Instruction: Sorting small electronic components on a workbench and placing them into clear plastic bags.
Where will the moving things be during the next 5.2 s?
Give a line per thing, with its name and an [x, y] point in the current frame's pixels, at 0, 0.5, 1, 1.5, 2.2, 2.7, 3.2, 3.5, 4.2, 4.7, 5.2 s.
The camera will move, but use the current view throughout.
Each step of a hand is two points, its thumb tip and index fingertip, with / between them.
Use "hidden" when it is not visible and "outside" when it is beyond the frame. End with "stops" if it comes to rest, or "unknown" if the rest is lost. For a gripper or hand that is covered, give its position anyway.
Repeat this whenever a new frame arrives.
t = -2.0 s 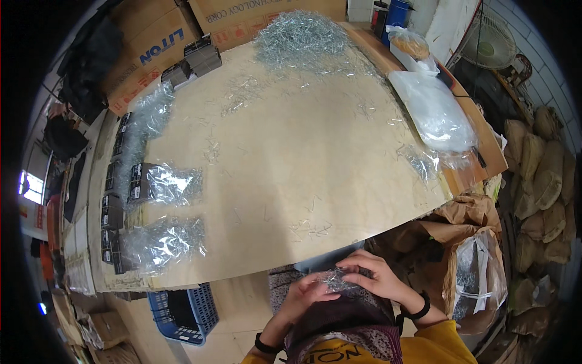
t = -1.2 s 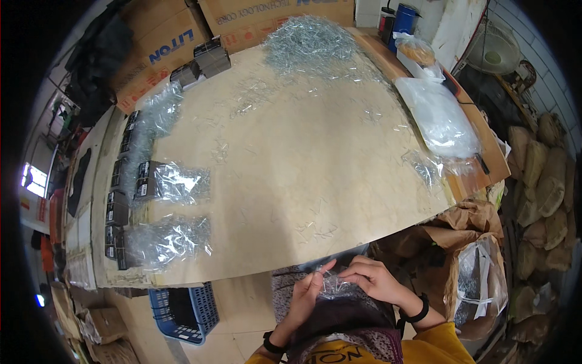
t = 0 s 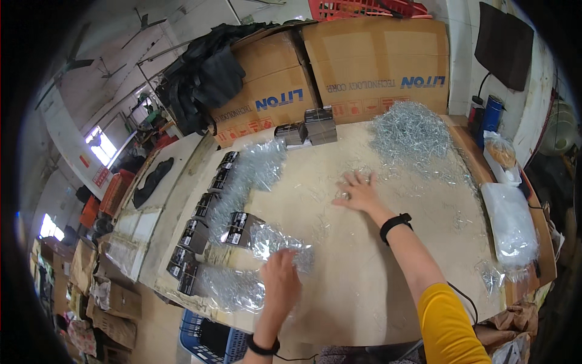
small clear plastic bag: hidden hidden [517, 262] [513, 269] [402, 359] outside outside stops
bunch of small metal pins: [353, 187] [410, 240] [412, 250] [412, 250] [412, 250] [412, 250] [412, 250] [412, 250] [401, 282] [396, 295] [391, 307]
left hand: [295, 268]/[296, 253] [381, 338]/[392, 321] [369, 311]/[370, 301] [366, 311]/[367, 304] [395, 357]/[394, 350] outside outside/[371, 362] outside stops
right hand: [333, 208]/[336, 186] [395, 259]/[398, 235] [517, 272]/[518, 267] [513, 280]/[518, 275] [415, 350]/[412, 350] outside [409, 350]/[418, 344] [423, 284]/[417, 273] [420, 278]/[422, 270] [422, 287]/[416, 271] [375, 315]/[379, 299]

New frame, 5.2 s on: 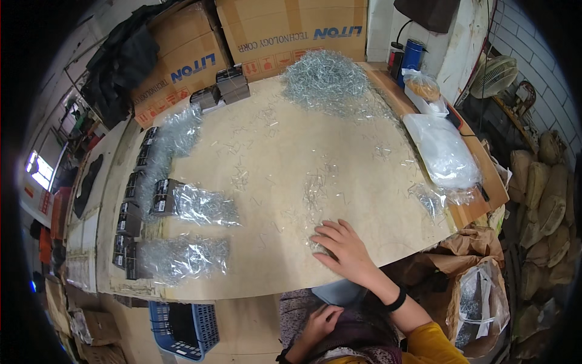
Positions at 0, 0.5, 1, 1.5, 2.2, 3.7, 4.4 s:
bunch of small metal pins: [329, 244] [345, 260] [344, 285] [351, 305] [355, 310] [348, 319] hidden
left hand: [340, 313]/[340, 309] [344, 312]/[342, 309] [347, 317]/[344, 313] [348, 318]/[347, 313] [346, 320]/[344, 316] [343, 329]/[339, 308] [345, 312]/[348, 301]
right hand: [316, 257]/[314, 239] [354, 232]/[333, 217] [317, 277]/[311, 261] [305, 249]/[296, 235] [373, 305]/[357, 297] [358, 322]/[352, 316] [349, 293]/[349, 290]

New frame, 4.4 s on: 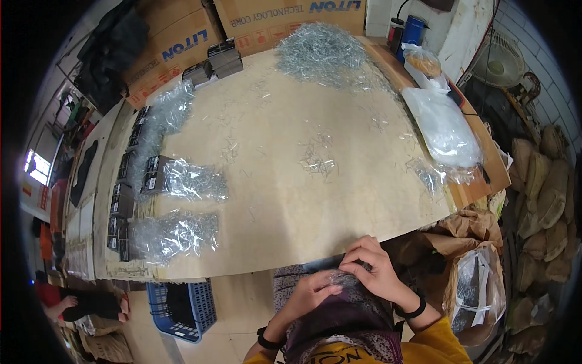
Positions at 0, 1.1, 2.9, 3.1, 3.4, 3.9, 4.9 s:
small clear plastic bag: [341, 280] [198, 180] stops
small clear plastic bag: hidden hidden hidden hidden hidden [456, 167] [411, 244]
bunch of small metal pins: hidden hidden [340, 144] [317, 151] stops
left hand: [339, 292]/[341, 280] [223, 188]/[210, 185] [336, 163]/[334, 139] [314, 138]/[318, 133] [301, 123]/[307, 111] [307, 166]/[309, 161] [351, 232]/[348, 205]
right hand: [342, 272]/[342, 268] [394, 228]/[392, 222] [379, 154]/[364, 132] [450, 171]/[445, 159] [465, 192]/[465, 187] [457, 172]/[463, 159] [430, 232]/[425, 228]

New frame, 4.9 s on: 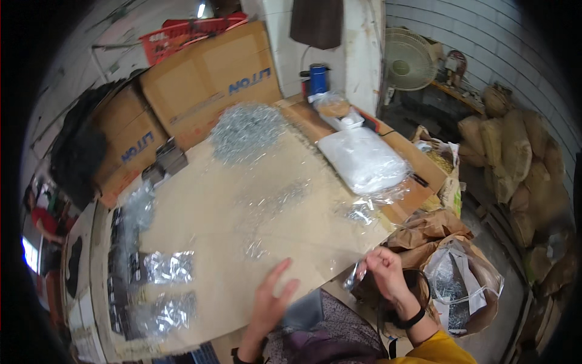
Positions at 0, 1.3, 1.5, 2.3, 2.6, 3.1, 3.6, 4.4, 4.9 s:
small clear plastic bag: [355, 275] [322, 349] [327, 350] [319, 345] [321, 349] [315, 337] [322, 334] stops
bunch of small metal pins: [261, 218] [261, 218] [261, 218] [261, 218] [261, 218] [261, 218] [261, 218] [256, 235] [283, 269]
left hand: [295, 282]/[287, 262] [319, 349]/[316, 347] [321, 350]/[319, 348] [314, 341]/[312, 339] [308, 342]/[307, 337] [307, 338]/[300, 337] [313, 336]/[309, 335] [315, 333]/[315, 330] [315, 333]/[314, 330]
right hand: [369, 259]/[363, 257] [378, 319]/[380, 315] [374, 326]/[376, 317] [329, 338]/[326, 331] [326, 337]/[323, 335] [326, 329]/[329, 324] [329, 322]/[333, 319] [256, 247]/[248, 216] [298, 257]/[281, 253]

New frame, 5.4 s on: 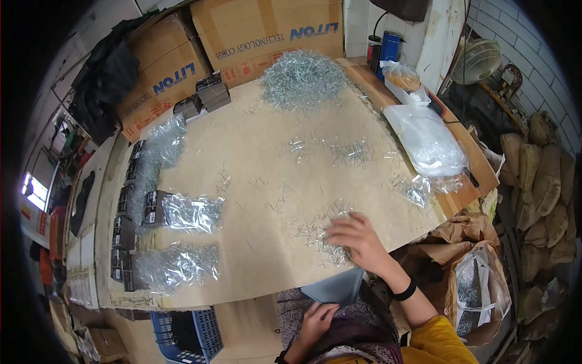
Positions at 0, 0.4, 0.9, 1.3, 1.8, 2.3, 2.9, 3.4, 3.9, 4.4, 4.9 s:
small clear plastic bag: [343, 311] [342, 311] [340, 319] [343, 323] [345, 311] [349, 313] [348, 312] [344, 318] [336, 319] [341, 312] [335, 312]
bunch of small metal pins: [329, 238] [338, 251] [333, 266] [335, 293] [343, 304] [347, 307] [347, 307] hidden hidden hidden hidden
left hand: [336, 309]/[335, 305] [336, 310]/[335, 307] [342, 316]/[339, 311] [344, 316]/[340, 311] [341, 318]/[340, 313] [341, 321]/[341, 316] [342, 318]/[342, 314] [342, 321]/[342, 316] [341, 329]/[334, 310] [342, 322]/[342, 304] [343, 320]/[343, 302]
right hand: [354, 240]/[332, 234] [366, 250]/[349, 240] [316, 302]/[323, 265] [325, 301]/[325, 277] [352, 308]/[352, 298] [361, 302]/[358, 294] [358, 306]/[359, 288] [349, 323]/[343, 313] [353, 321]/[345, 317] [351, 307]/[348, 298] [344, 314]/[338, 301]

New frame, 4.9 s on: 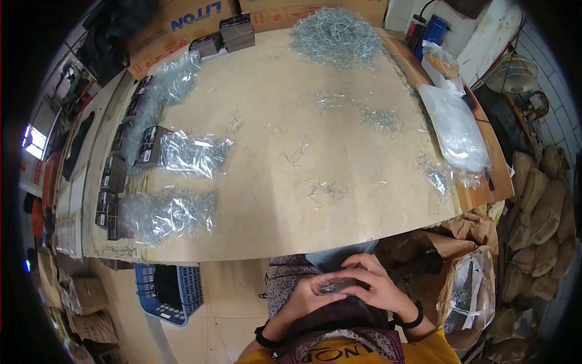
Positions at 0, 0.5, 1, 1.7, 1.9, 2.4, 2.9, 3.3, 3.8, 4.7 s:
small clear plastic bag: [335, 287] [337, 286] [334, 284] [346, 279] [338, 279] [335, 283] [335, 283] [338, 284] [335, 279] [350, 227]
left hand: [341, 297]/[343, 277] [343, 296]/[345, 275] [320, 268]/[335, 263] [340, 287]/[339, 272] [344, 288]/[344, 269] [328, 274]/[337, 267] [323, 269]/[336, 271] [325, 271]/[338, 270] [323, 269]/[336, 263] [335, 234]/[323, 204]
right hand: [345, 291]/[342, 276] [346, 284]/[341, 277] [347, 292]/[344, 276] [357, 268]/[358, 266] [349, 270]/[349, 266] [345, 291]/[342, 277] [344, 279]/[345, 271] [352, 276]/[352, 271] [348, 279]/[351, 270] [363, 219]/[367, 216]

